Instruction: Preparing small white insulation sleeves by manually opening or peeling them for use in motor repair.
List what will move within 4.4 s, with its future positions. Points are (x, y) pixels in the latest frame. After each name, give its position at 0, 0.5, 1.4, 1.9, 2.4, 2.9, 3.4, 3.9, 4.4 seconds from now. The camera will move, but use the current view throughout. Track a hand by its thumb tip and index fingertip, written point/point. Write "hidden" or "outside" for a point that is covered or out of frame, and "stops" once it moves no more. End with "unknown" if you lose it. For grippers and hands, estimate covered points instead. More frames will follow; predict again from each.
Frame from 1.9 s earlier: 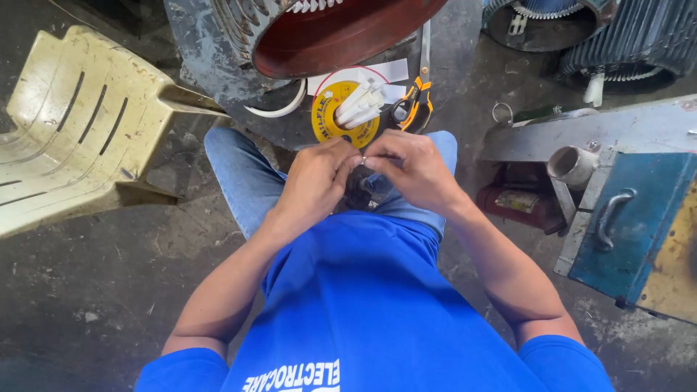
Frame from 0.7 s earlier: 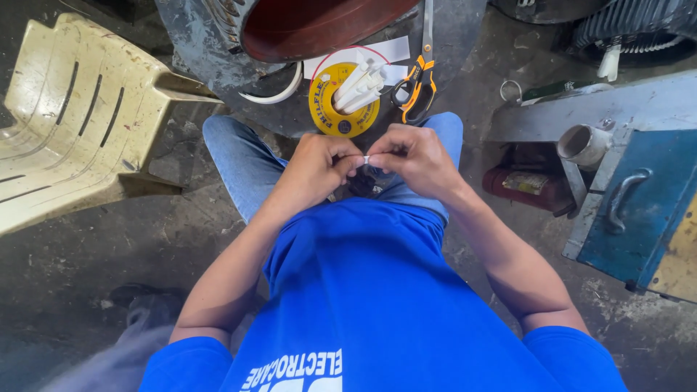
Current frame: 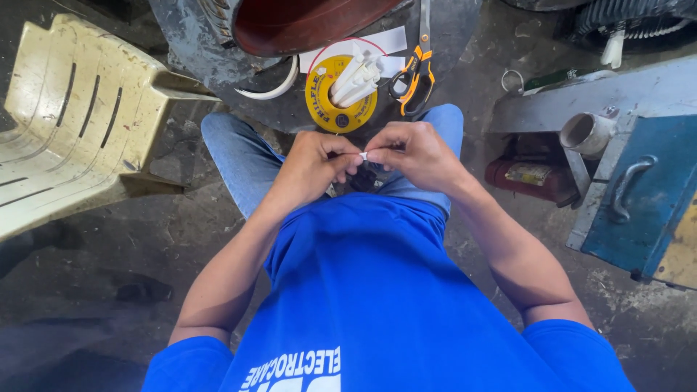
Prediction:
white insulation paper strip: (364, 156) (371, 164) (372, 163) (373, 165) (376, 165) (379, 157) (378, 157) (377, 154) (376, 163)
left hand: (360, 158)/(367, 161) (360, 174)/(370, 168) (366, 169)/(374, 177) (359, 171)/(367, 178) (370, 169)/(377, 173) (370, 160)/(379, 169) (378, 157)/(385, 171) (380, 151)/(389, 157) (383, 153)/(393, 156)
right hand: (369, 158)/(365, 152) (378, 164)/(373, 157) (376, 166)/(375, 163) (384, 158)/(383, 158) (380, 159)/(380, 160) (393, 140)/(384, 147) (378, 146)/(382, 153) (396, 147)/(383, 136) (388, 145)/(377, 141)

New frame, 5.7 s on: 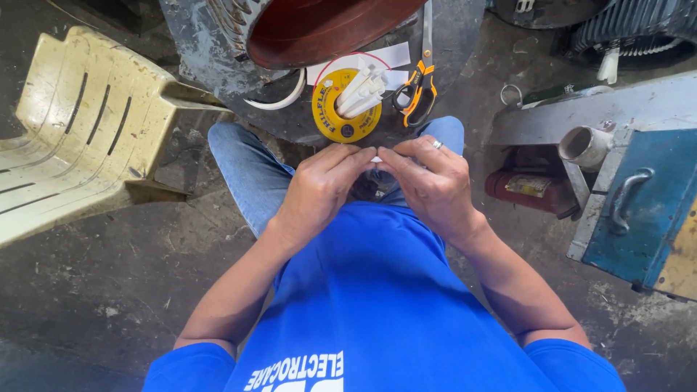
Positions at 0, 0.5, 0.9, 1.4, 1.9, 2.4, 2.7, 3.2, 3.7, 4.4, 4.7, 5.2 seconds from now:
white insulation paper strip: (377, 159) (380, 156) (377, 163) (381, 161) (382, 163) (386, 164) (382, 165) (392, 165) (387, 164) (391, 160) (386, 158) (375, 158)
left hand: (370, 160)/(379, 153) (372, 167)/(373, 144) (371, 163)/(376, 158) (377, 164)/(379, 153) (376, 162)/(382, 162) (380, 163)/(386, 156) (370, 169)/(378, 163) (384, 163)/(387, 156) (381, 164)/(381, 162) (383, 160)/(383, 160) (375, 155)/(376, 157) (382, 154)/(381, 155)
right hand: (384, 159)/(379, 155) (387, 157)/(385, 147) (380, 161)/(377, 160) (387, 163)/(386, 155) (386, 159)/(384, 161) (390, 161)/(389, 161) (386, 160)/(383, 162) (391, 168)/(391, 157) (388, 163)/(387, 158) (399, 159)/(396, 159) (391, 159)/(394, 150) (388, 157)/(387, 152)

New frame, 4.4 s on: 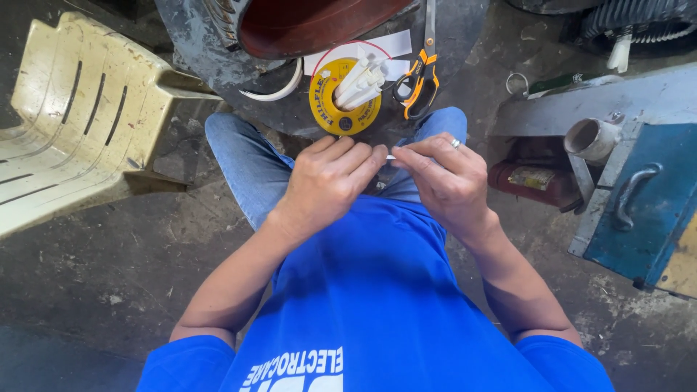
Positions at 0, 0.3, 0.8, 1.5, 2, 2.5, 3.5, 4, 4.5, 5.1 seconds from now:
white insulation paper strip: (389, 157) (384, 154) (372, 154) (373, 116) (351, 90) hidden hidden hidden hidden hidden
left hand: (380, 156)/(380, 156) (372, 152)/(373, 153) (379, 150)/(378, 151) (326, 131)/(308, 99) (292, 107)/(281, 89) (290, 93)/(283, 92) (356, 156)/(348, 141) (358, 169)/(365, 153) (359, 166)/(365, 164) (352, 159)/(355, 171)
right hand: (397, 156)/(394, 155) (389, 155)/(392, 146) (386, 153)/(385, 148) (410, 117)/(412, 106) (355, 98)/(353, 72) (368, 124)/(395, 71) (363, 170)/(366, 141) (372, 167)/(370, 161) (365, 171)/(365, 162) (364, 174)/(360, 169)

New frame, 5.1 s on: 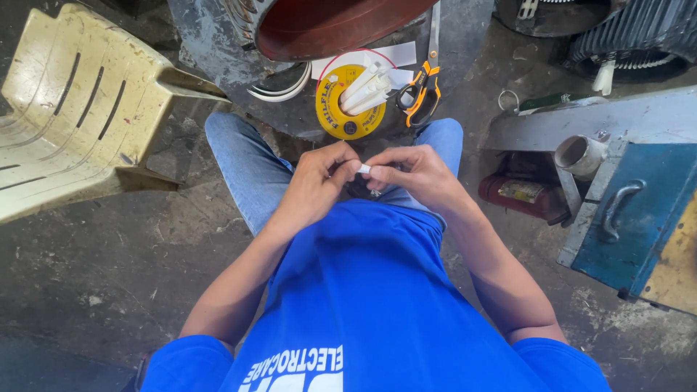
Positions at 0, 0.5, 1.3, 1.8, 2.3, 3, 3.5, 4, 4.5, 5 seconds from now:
white insulation paper strip: (364, 169) (362, 171) (361, 168) (366, 174) (370, 176) (372, 174) (371, 170) (372, 168) (375, 159) (370, 161)
left hand: (358, 160)/(360, 172) (356, 163)/(356, 177) (359, 165)/(358, 175) (362, 172)/(363, 180) (360, 176)/(365, 183) (364, 172)/(369, 181) (356, 172)/(362, 186) (367, 170)/(375, 177) (365, 165)/(373, 175) (370, 170)/(375, 164)
right hand: (368, 175)/(364, 170) (365, 173)/(361, 168) (364, 167)/(360, 166) (369, 179)/(366, 173) (380, 180)/(372, 172) (379, 176)/(375, 170) (382, 172)/(376, 170) (380, 170)/(375, 160) (382, 151)/(379, 156) (377, 157)/(379, 154)

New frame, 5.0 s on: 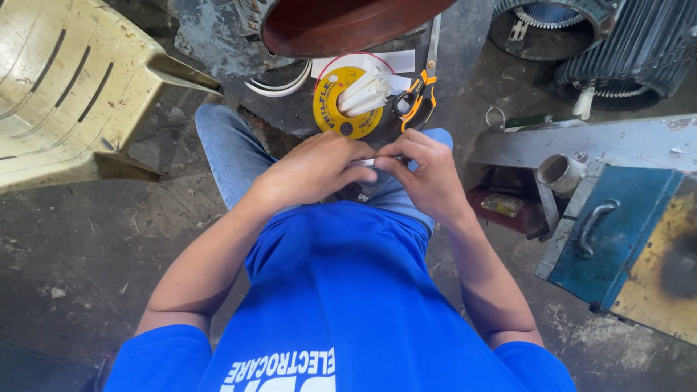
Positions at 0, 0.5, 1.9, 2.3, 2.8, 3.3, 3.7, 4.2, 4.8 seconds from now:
white insulation paper strip: (368, 162) (373, 164) (380, 144) (377, 147) (380, 142) (371, 138) (377, 141) (371, 137) (372, 126)
left hand: (368, 171)/(373, 167) (361, 160)/(363, 178) (374, 148)/(384, 157) (368, 153)/(376, 160) (372, 148)/(382, 158) (364, 136)/(364, 119) (366, 141)/(377, 136) (362, 137)/(368, 128) (365, 133)/(374, 117)
right hand: (376, 159)/(378, 156) (383, 162)/(379, 162) (381, 135)/(382, 139) (377, 147)/(377, 145) (382, 142)/(376, 126) (374, 142)/(369, 137) (372, 148)/(368, 130) (374, 143)/(375, 130) (380, 132)/(377, 117)

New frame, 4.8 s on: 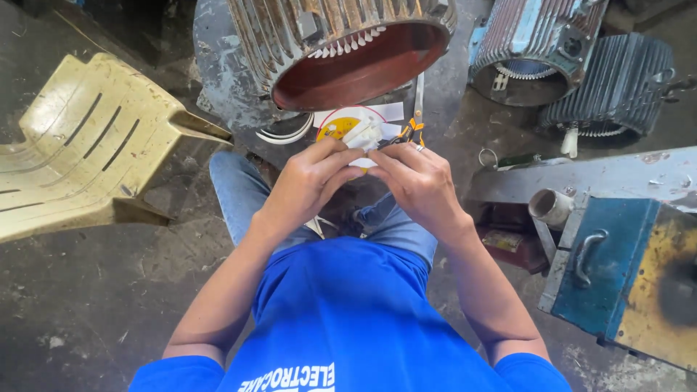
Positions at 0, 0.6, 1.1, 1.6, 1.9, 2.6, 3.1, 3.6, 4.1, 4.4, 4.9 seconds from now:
white insulation paper strip: (364, 162) (365, 166) (367, 170) (366, 173) (367, 175) (372, 178) (371, 180) (376, 185) (366, 188) stops
left hand: (358, 168)/(365, 155) (363, 171)/(366, 160) (361, 172)/(368, 169) (363, 180)/(367, 160) (364, 176)/(370, 170) (369, 180)/(370, 169) (368, 183)/(368, 179) (369, 183)/(370, 174) (360, 182)/(356, 188) (368, 192)/(364, 180) (361, 187)/(357, 191)
right hand: (371, 167)/(368, 155) (371, 167)/(369, 157) (371, 167)/(369, 166) (374, 177)/(372, 165) (370, 176)/(367, 172) (376, 181)/(376, 172) (373, 179)/(373, 177) (374, 188)/(373, 176) (369, 186)/(367, 184) (376, 191)/(375, 183) (370, 189)/(367, 187)

